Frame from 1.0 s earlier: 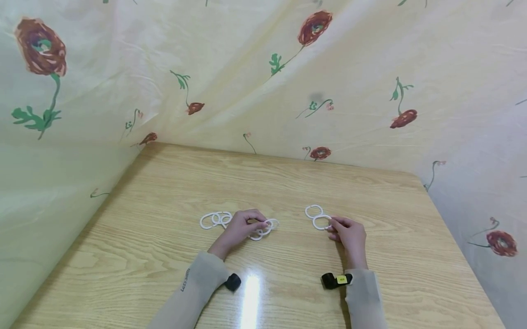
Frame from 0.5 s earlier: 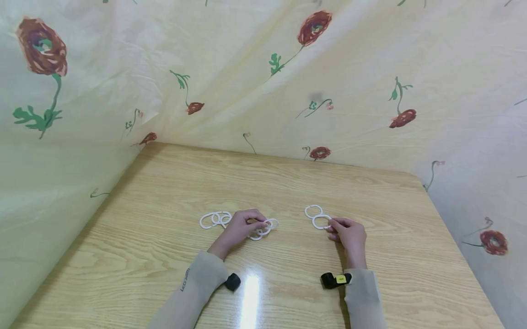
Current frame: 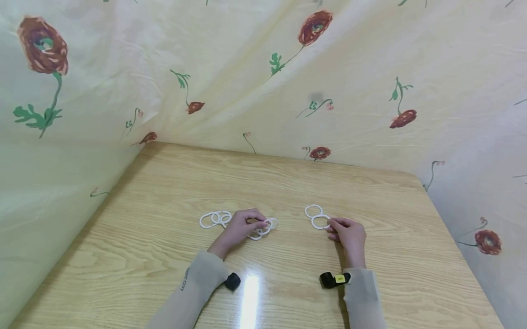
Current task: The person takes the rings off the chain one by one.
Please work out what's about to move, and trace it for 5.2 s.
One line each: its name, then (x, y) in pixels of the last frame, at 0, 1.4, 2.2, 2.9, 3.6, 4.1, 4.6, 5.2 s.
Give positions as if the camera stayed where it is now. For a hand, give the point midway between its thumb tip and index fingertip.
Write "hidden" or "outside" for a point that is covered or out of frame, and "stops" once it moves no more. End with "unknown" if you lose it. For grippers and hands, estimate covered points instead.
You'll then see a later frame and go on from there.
right hand: (339, 219) (339, 219) (336, 214) (295, 223) (288, 225) (284, 224) (285, 222) (284, 219)

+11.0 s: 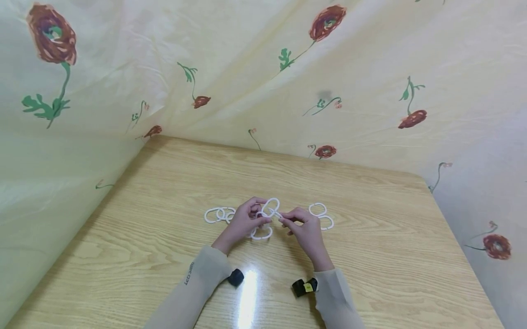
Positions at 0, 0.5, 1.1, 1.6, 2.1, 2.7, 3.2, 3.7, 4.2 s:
white plastic ring: (276, 214) (279, 213) (290, 211) (298, 209) (308, 208) (316, 210) (318, 212) (320, 219) (323, 226)
right hand: (288, 218) (293, 216) (305, 210) (315, 207) (324, 205) (332, 206) (334, 210) (337, 214) (339, 223)

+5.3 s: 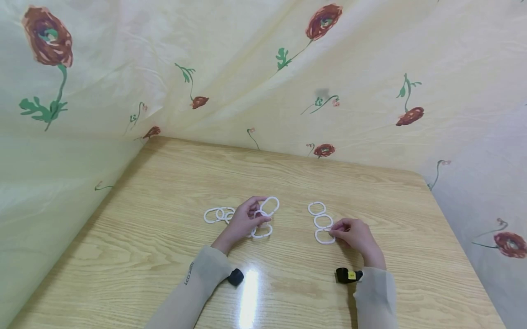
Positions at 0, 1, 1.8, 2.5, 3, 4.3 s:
chain of white plastic rings: (244, 218) (244, 218) (244, 218) (245, 218) (247, 216) (254, 210)
white plastic ring: (325, 236) (313, 233) stops
white plastic ring: (270, 206) (270, 206) (270, 207) (271, 206) (274, 203) (287, 192)
right hand: (340, 233) (329, 229) (293, 211) (283, 202) (285, 199) (300, 189)

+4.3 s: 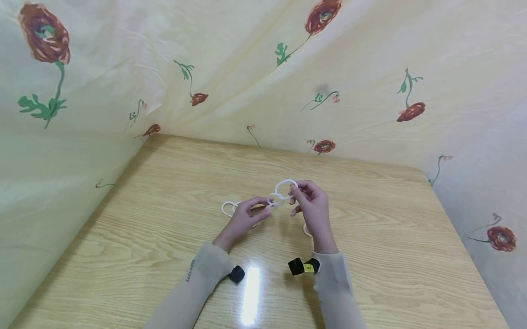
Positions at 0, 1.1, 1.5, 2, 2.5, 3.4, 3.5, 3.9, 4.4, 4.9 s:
white plastic ring: (287, 189) (282, 189) (282, 189) (279, 190) (276, 193) (276, 194) (276, 195) (277, 193) (278, 192) (283, 190)
right hand: (299, 186) (296, 188) (296, 188) (293, 194) (290, 196) (291, 198) (291, 198) (293, 197) (294, 196) (297, 195)

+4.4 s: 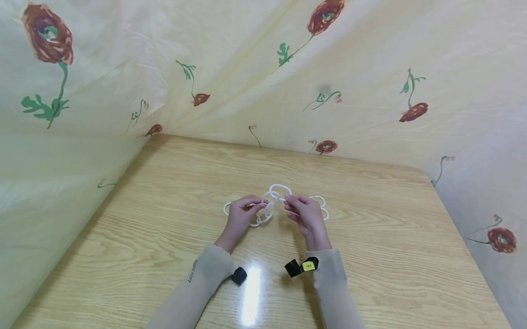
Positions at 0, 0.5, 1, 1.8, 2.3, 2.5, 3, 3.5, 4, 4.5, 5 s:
white plastic ring: (280, 192) (285, 190) (292, 190) (311, 190) (326, 189) (330, 191) (311, 193) (299, 198) (296, 200) stops
right hand: (296, 197) (299, 195) (306, 193) (326, 189) (340, 189) (343, 192) (327, 194) (314, 196) (310, 198) (310, 197) (299, 189)

